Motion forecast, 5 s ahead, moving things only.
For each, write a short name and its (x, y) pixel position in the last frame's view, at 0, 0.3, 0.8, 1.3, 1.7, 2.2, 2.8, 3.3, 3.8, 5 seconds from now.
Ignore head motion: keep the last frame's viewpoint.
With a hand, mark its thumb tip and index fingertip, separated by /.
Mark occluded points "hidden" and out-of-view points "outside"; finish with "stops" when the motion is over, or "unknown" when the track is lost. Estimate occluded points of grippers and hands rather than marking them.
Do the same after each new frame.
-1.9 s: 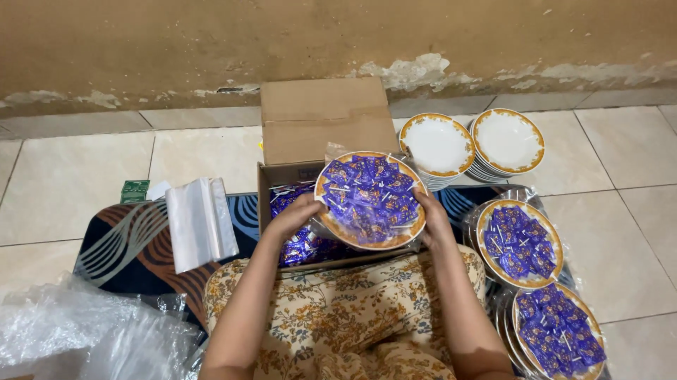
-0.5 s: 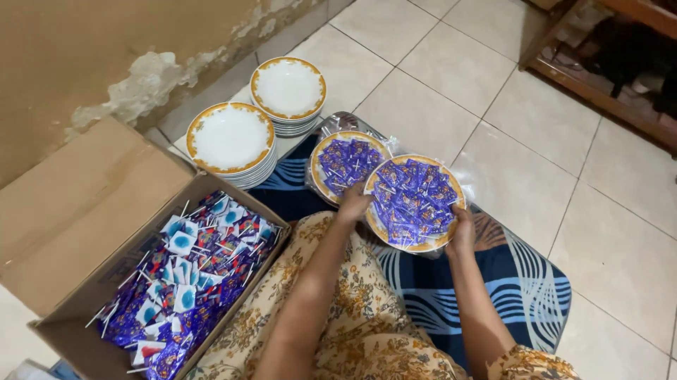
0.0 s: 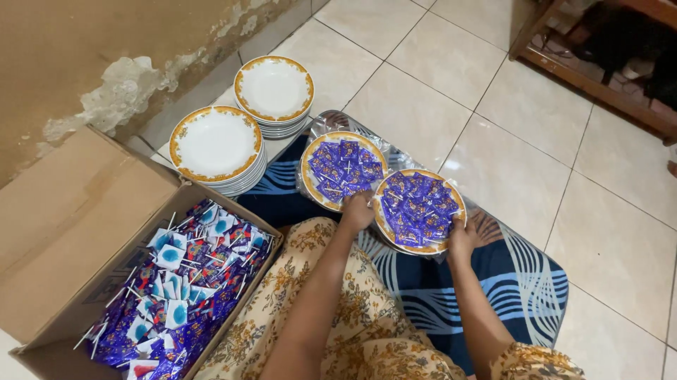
plastic-wrapped plate of purple lollipops: (419, 210) (414, 210) (380, 209) stops
empty white plate with gold rim: (216, 145) (216, 145) (216, 145) (178, 158) (197, 158) (213, 153) (154, 136) (78, 242) (54, 246) (54, 246)
left hand: (373, 203)/(374, 195) (363, 196)/(359, 181) (250, 168)/(240, 156) (171, 166)/(155, 162) (182, 160)/(165, 160) (186, 158)/(179, 162) (103, 170)/(77, 160) (58, 288)/(27, 289) (70, 364)/(45, 370) outside
right hand: (453, 212)/(457, 210) (446, 216)/(461, 213) (397, 179)/(405, 167) (257, 145)/(259, 132) (229, 151)/(240, 141) (238, 149)/(258, 141) (210, 137)/(215, 128) (123, 219)/(128, 202) (143, 259)/(134, 242) (132, 292)/(126, 290)

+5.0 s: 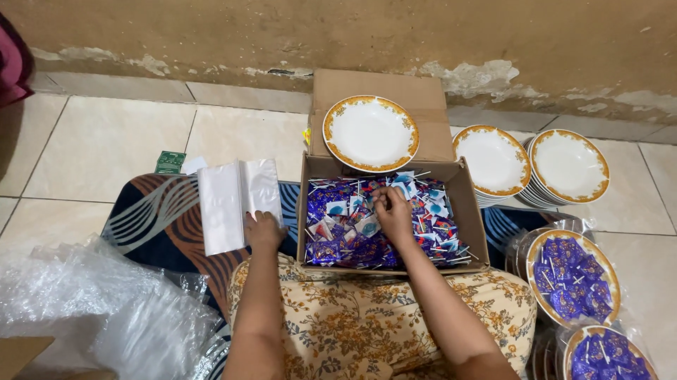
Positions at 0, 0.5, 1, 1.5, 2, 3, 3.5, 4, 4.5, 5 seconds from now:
clear plastic bag: hidden hidden hidden hidden (250, 194) (217, 206) (211, 206) (215, 179) (331, 164) (375, 170)
left hand: (285, 228)/(267, 217) (273, 221)/(271, 220) (259, 206)/(261, 208) (254, 205)/(253, 199) (241, 209)/(242, 199) (201, 244)/(199, 240) (188, 247)/(188, 244) (171, 231)/(167, 229) (244, 197)/(249, 192) (305, 178)/(300, 179)
right hand: (375, 199)/(375, 195) (375, 199)/(373, 196) (375, 200)/(372, 196) (367, 200)/(365, 197) (271, 184)/(257, 173) (226, 171)/(223, 168) (226, 163)/(224, 159) (243, 143)/(240, 138) (414, 159)/(405, 158) (432, 162)/(435, 153)

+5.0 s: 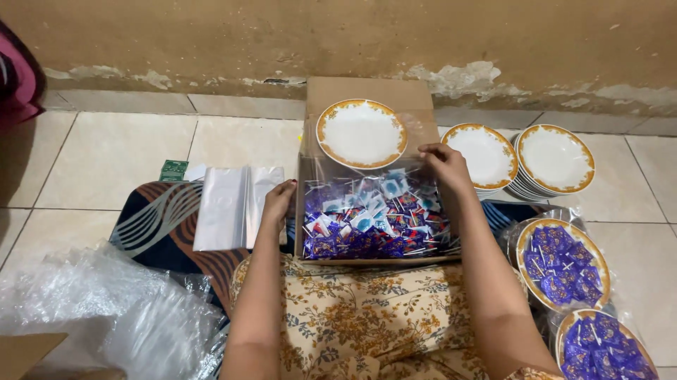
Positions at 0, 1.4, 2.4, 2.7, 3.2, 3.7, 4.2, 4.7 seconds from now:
clear plastic bag: (362, 169) (355, 156) (357, 154) (352, 155) (354, 151) (354, 154) (353, 157) (348, 152)
left hand: (297, 179)/(292, 181) (320, 194)/(313, 183) (334, 200)/(331, 191) (322, 190)/(321, 191) (327, 193)/(325, 187) (322, 190)/(321, 196) (322, 191)/(325, 206) (330, 198)/(332, 194)
right hand: (413, 157)/(416, 150) (403, 155)/(424, 130) (403, 168)/(407, 163) (387, 195)/(393, 187) (389, 199)/(392, 194) (400, 192)/(399, 194) (391, 199)/(415, 181) (379, 198)/(391, 184)

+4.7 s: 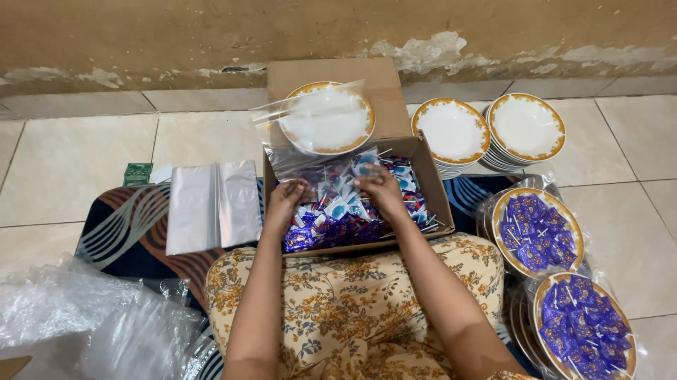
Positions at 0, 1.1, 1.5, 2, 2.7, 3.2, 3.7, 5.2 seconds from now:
clear plastic bag: (317, 135) (330, 140) (339, 161) (347, 189) (335, 157) (334, 142) (327, 134) (322, 134)
left hand: (303, 185)/(305, 181) (308, 187)/(308, 182) (310, 188)/(313, 184) (307, 183)/(312, 182) (297, 140)/(292, 143) (272, 136)/(279, 137) (298, 157)/(295, 157) (308, 170)/(304, 164)
right hand: (353, 181)/(365, 165) (377, 160)/(378, 166) (371, 178)/(380, 172) (381, 166)/(374, 169) (374, 156)/(378, 155) (381, 148)/(381, 149) (358, 157)/(362, 155) (354, 145)/(360, 138)

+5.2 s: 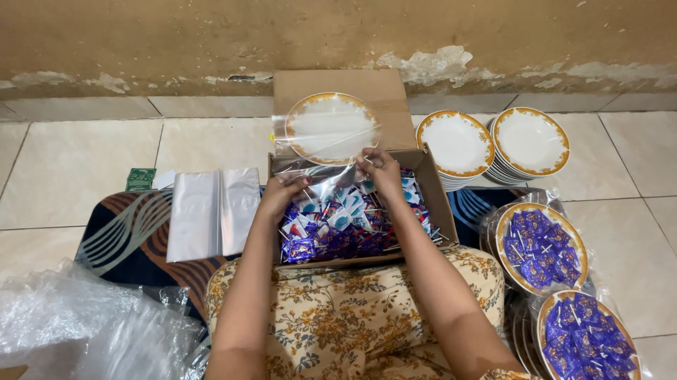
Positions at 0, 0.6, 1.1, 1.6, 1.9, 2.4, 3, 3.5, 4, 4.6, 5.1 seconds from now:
empty white plate with gold rim: (332, 129) (334, 131) (367, 195) (361, 203) (360, 207) (356, 215) (354, 223) (362, 197) (361, 154) (356, 167) (362, 150)
clear plastic bag: (326, 146) (285, 134) (306, 128) (317, 136) (320, 134) (322, 137) (326, 139) (327, 125) (315, 134) (330, 121) (359, 132)
left hand: (311, 181)/(306, 175) (276, 152)/(270, 152) (281, 148)/(278, 154) (295, 153)/(296, 158) (294, 152)/(297, 156) (300, 151)/(303, 157) (282, 149)/(309, 154) (319, 173)/(317, 168) (333, 173)/(328, 167) (320, 182)/(319, 176) (339, 174)/(333, 169)
right hand: (357, 158)/(363, 150) (355, 148)/(364, 149) (406, 194)/(408, 180) (400, 199)/(400, 184) (398, 201)/(397, 183) (395, 204)/(392, 183) (392, 206)/(387, 186) (403, 195)/(403, 177) (383, 179)/(394, 173) (387, 171)/(385, 172) (361, 176)/(371, 171)

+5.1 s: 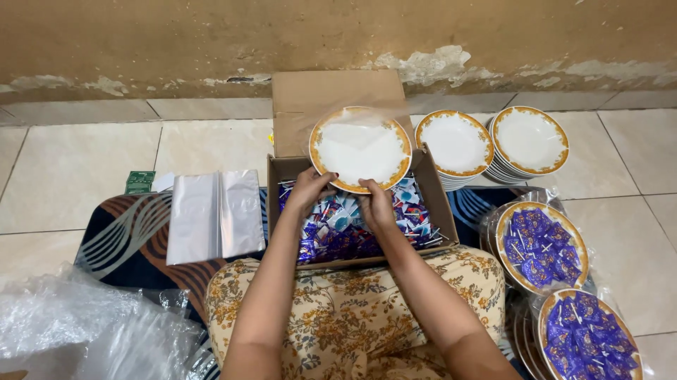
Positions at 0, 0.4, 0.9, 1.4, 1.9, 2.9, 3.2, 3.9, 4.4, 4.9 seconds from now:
empty white plate with gold rim: (361, 150) (347, 168) (348, 148) (353, 139) (352, 134) (347, 132) (345, 130) (340, 122) stops
clear plastic bag: (358, 132) (348, 118) (346, 138) (352, 126) (351, 136) (347, 153) (344, 150) (340, 152) (346, 160) (352, 158)
left hand: (338, 174)/(332, 169) (311, 178)/(311, 175) (326, 175)/(327, 173) (315, 158)/(318, 169) (326, 180)/(327, 183) (316, 192)/(319, 191) (311, 199)/(315, 193) (315, 206)/(317, 204) (336, 237)/(312, 204) (337, 224)/(319, 205)
right hand: (360, 176)/(370, 171) (379, 177)/(381, 174) (361, 167)/(372, 173) (363, 178)/(358, 181) (352, 165)/(358, 165) (358, 159)/(364, 158) (364, 157)/(367, 160) (355, 155)/(357, 152) (395, 217)/(407, 213) (400, 203)/(422, 191)

